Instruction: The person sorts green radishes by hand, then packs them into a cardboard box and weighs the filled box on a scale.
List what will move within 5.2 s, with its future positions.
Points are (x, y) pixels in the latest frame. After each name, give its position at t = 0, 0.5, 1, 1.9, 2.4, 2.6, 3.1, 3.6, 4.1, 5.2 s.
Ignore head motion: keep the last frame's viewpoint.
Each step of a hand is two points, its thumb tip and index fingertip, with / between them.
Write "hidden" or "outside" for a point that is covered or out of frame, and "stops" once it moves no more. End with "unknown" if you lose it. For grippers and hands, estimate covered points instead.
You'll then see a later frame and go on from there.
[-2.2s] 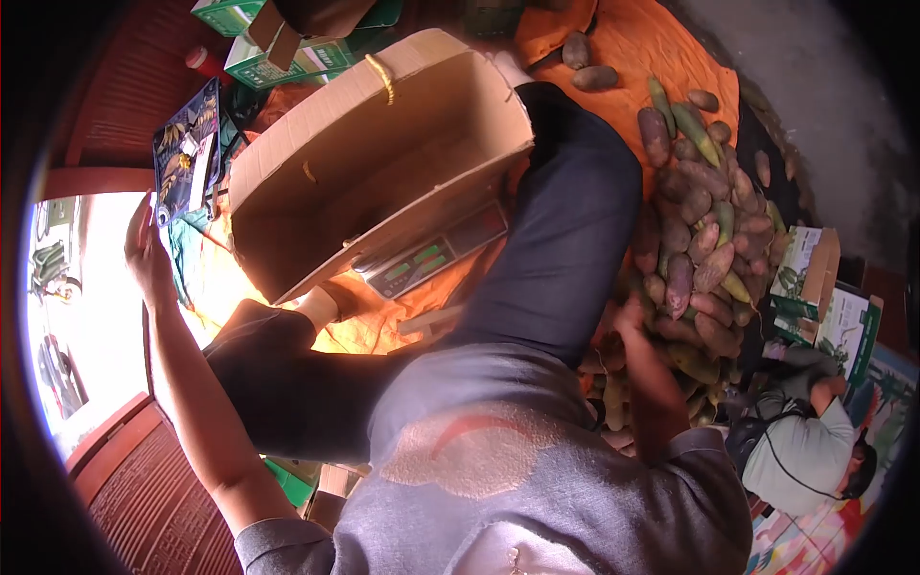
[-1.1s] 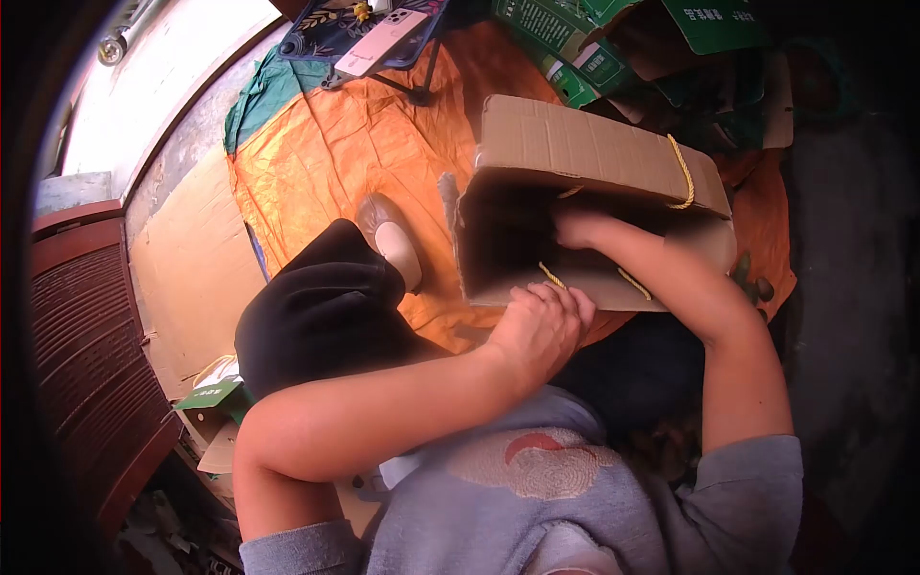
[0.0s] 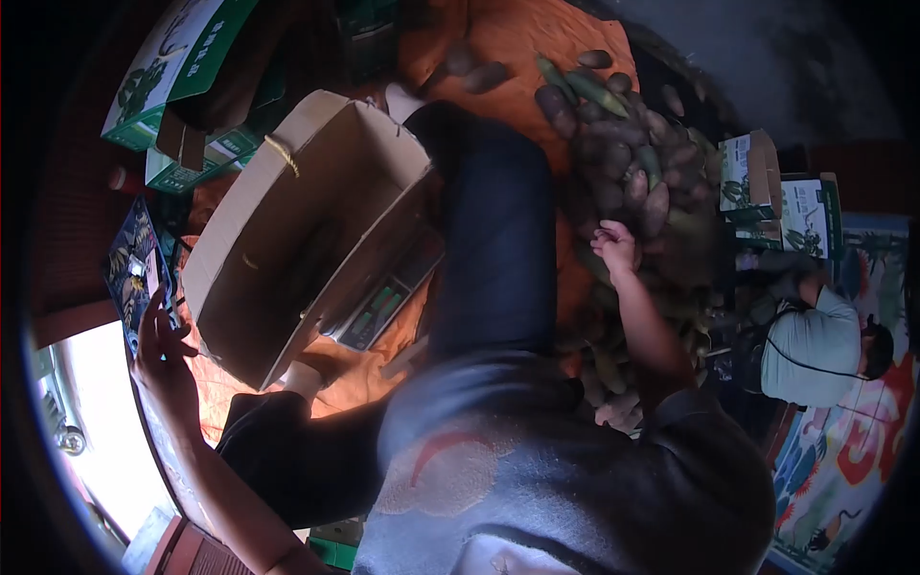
purple-brown radish: hidden hidden hidden (315, 229) (377, 227) (380, 230) (383, 220) stops
left hand: (163, 321)/(159, 287) (133, 388)/(120, 365) (137, 413)/(130, 402) (312, 346)/(302, 311) (310, 330)/(291, 309) (308, 337)/(294, 308) (306, 328)/(290, 292) (165, 313)/(156, 285) (144, 442)/(132, 430) (154, 320)/(147, 293)
right hand: (599, 234)/(600, 224) (656, 206)/(674, 199) (641, 210)/(665, 214) (323, 232)/(275, 211) (380, 223)/(351, 220) (377, 221)/(352, 219) (544, 38)/(543, 54) (610, 264)/(606, 271) (627, 178)/(648, 161) (638, 117)/(653, 90)

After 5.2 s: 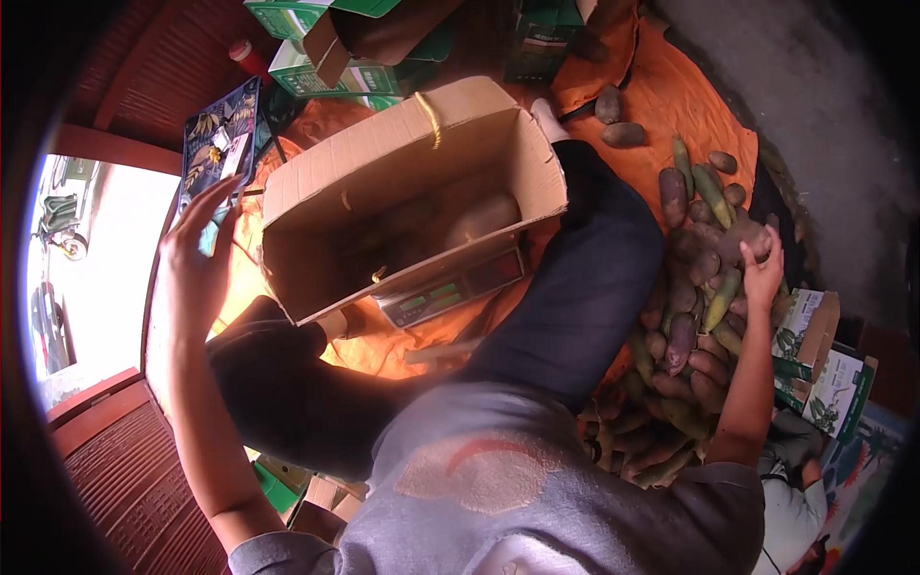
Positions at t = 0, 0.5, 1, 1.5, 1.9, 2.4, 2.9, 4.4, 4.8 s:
brownish radish: (745, 241) (453, 180) (456, 188) stops
brownish radish: (711, 393) (711, 393) (711, 393) (711, 393) (711, 393) (705, 389) hidden (389, 248) (388, 242)
left hand: (229, 210)/(235, 180) (377, 306)/(378, 280) (369, 301)/(369, 271) (310, 245)/(316, 219) (188, 232)/(190, 208) (176, 282)/(178, 270) (186, 283)/(183, 271) (361, 319)/(354, 291) (357, 312)/(353, 281)
right hand: (747, 245)/(770, 226) (430, 201)/(385, 155) (415, 215)/(395, 203) (692, 299)/(698, 272) (659, 382)/(663, 383) (701, 386)/(722, 382) (694, 411)/(718, 389) (412, 256)/(407, 225) (390, 236)/(387, 208)

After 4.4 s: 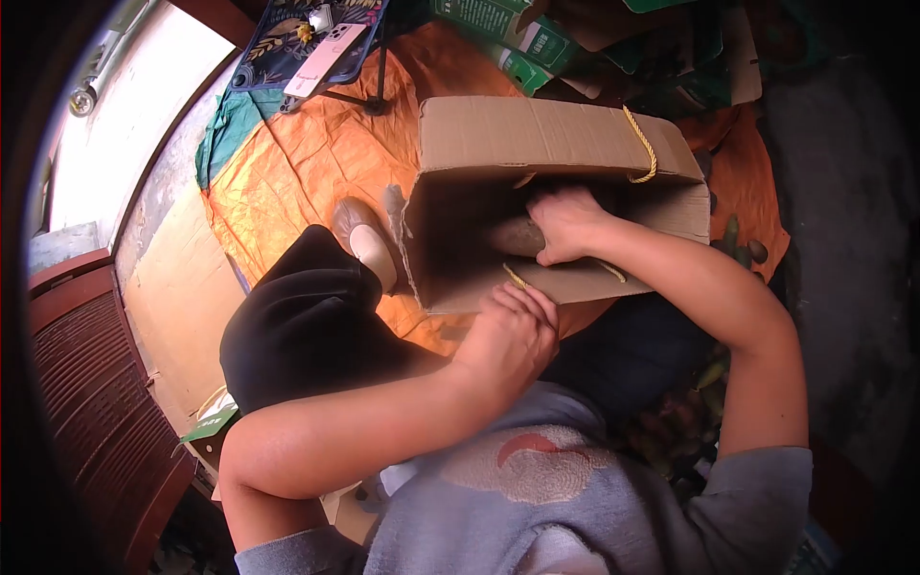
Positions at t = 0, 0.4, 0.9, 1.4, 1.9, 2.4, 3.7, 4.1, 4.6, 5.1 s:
brownish radish: (517, 236) (507, 224) (495, 211) stops
large purple radish: (692, 420) (692, 420) (692, 420) (692, 420) (692, 420) (692, 412) (697, 252) (560, 241) stops
left hand: (520, 325)/(521, 291) (519, 316)/(524, 279) (525, 265)/(534, 228) (246, 166)/(247, 132) (236, 218)/(234, 199) (239, 228)/(237, 208) (537, 352)/(525, 293) (534, 343)/(529, 295) (502, 308)/(523, 270) (327, 123)/(344, 61)
right hand: (549, 258)/(547, 221) (550, 235)/(552, 202) (771, 348)/(752, 350) (658, 410)/(656, 417) (667, 397)/(665, 403) (682, 418)/(692, 399) (725, 303)/(765, 227) (576, 255)/(559, 223) (803, 253)/(788, 228) (614, 419)/(613, 404)

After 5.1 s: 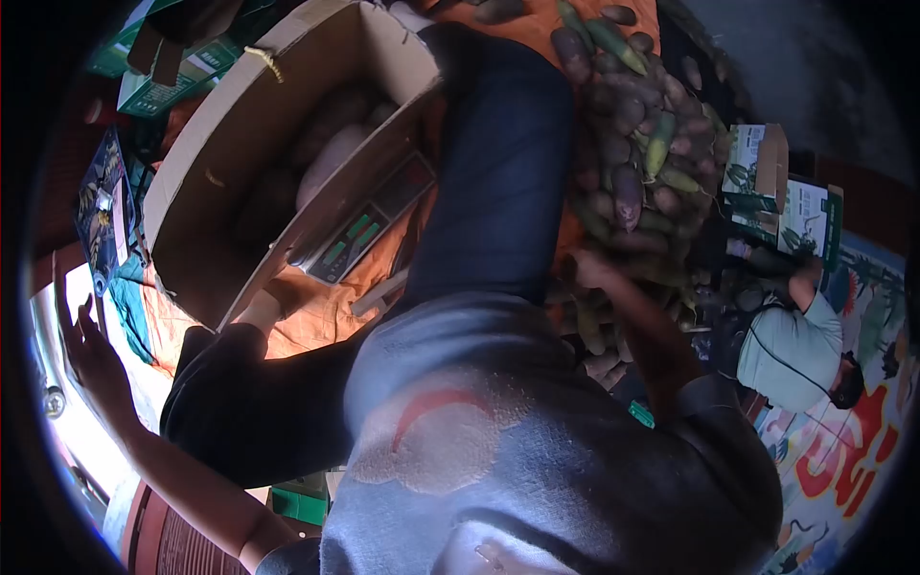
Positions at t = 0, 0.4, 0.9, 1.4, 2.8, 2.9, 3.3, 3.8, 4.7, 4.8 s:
large green radish: (657, 270) (657, 270) (657, 270) (638, 227) (295, 139) stops
left hand: (81, 308)/(65, 280) (112, 352)/(92, 328) (126, 363)/(109, 345) (84, 284)/(65, 253) (114, 276)/(94, 236) (115, 277)/(96, 237) (111, 262)/(96, 231) (83, 266)/(75, 244) (86, 327)/(81, 312) (84, 328)/(80, 311)
right hand: (572, 269)/(562, 255) (609, 253)/(618, 249) (660, 288)/(667, 261) (651, 247)/(668, 220) (294, 65)/(266, 48) outside (609, 184)/(603, 172) (573, 243)/(574, 234) (601, 203)/(596, 190) (597, 204)/(592, 190)

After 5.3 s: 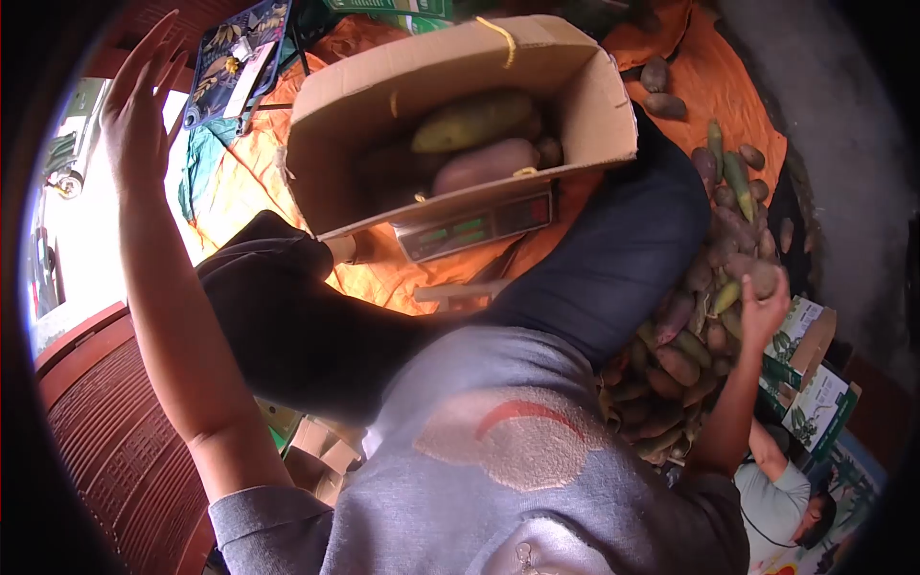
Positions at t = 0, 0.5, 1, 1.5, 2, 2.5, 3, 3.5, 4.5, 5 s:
brown-green radish: (752, 273) (482, 137) (412, 187) (412, 187) (412, 187) (412, 187) (412, 187) (412, 187) (412, 187) hidden
long green radish: (652, 328) (652, 328) (652, 328) (652, 328) (652, 328) (652, 328) (650, 325) (636, 293) (527, 119) (478, 158)
left hand: (154, 51)/(168, 27) (145, 64)/(155, 36) (143, 72)/(155, 45) (172, 77)/(183, 55) (159, 97)/(165, 73) (154, 110)/(160, 90) (113, 205)/(111, 187) (118, 177)/(116, 158) (156, 35)/(166, 10) (155, 57)/(159, 30)
right hand: (750, 278)/(780, 265) (455, 150)/(476, 92) (722, 154)/(737, 133) (658, 304)/(659, 296) (601, 347)/(604, 340) (611, 354)/(613, 350) (639, 324)/(644, 310) (638, 308)/(655, 294) (483, 144)/(488, 64) (548, 116)/(540, 63)

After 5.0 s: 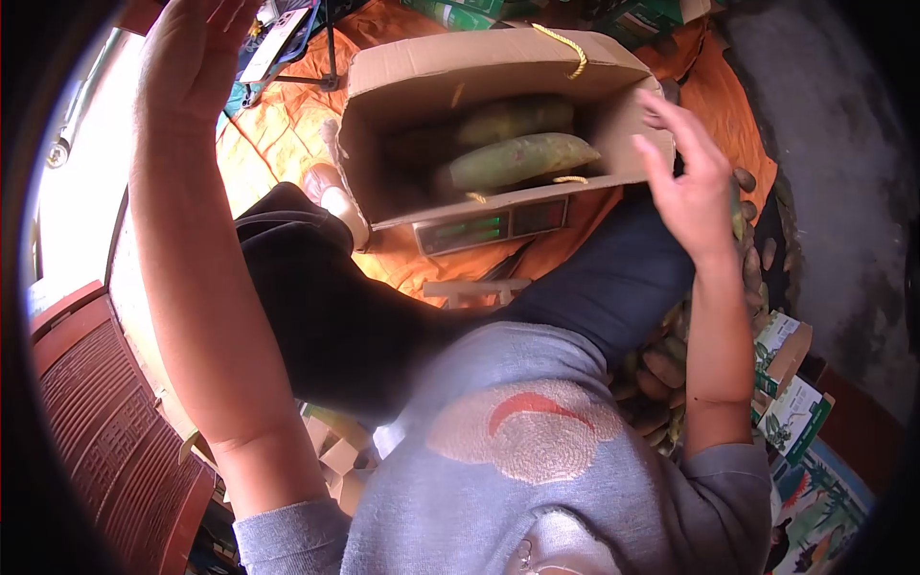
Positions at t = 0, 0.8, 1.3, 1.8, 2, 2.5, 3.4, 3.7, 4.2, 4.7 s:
left hand: outside (210, 40)/(210, 22) unknown
right hand: (643, 139)/(647, 93) (767, 250)/(768, 232) (795, 174)/(797, 157) (744, 189)/(742, 179) (745, 190)/(745, 180) (745, 195)/(747, 187) (744, 201)/(747, 191) (744, 201)/(747, 189) (721, 189)/(727, 169) (646, 188)/(647, 172)

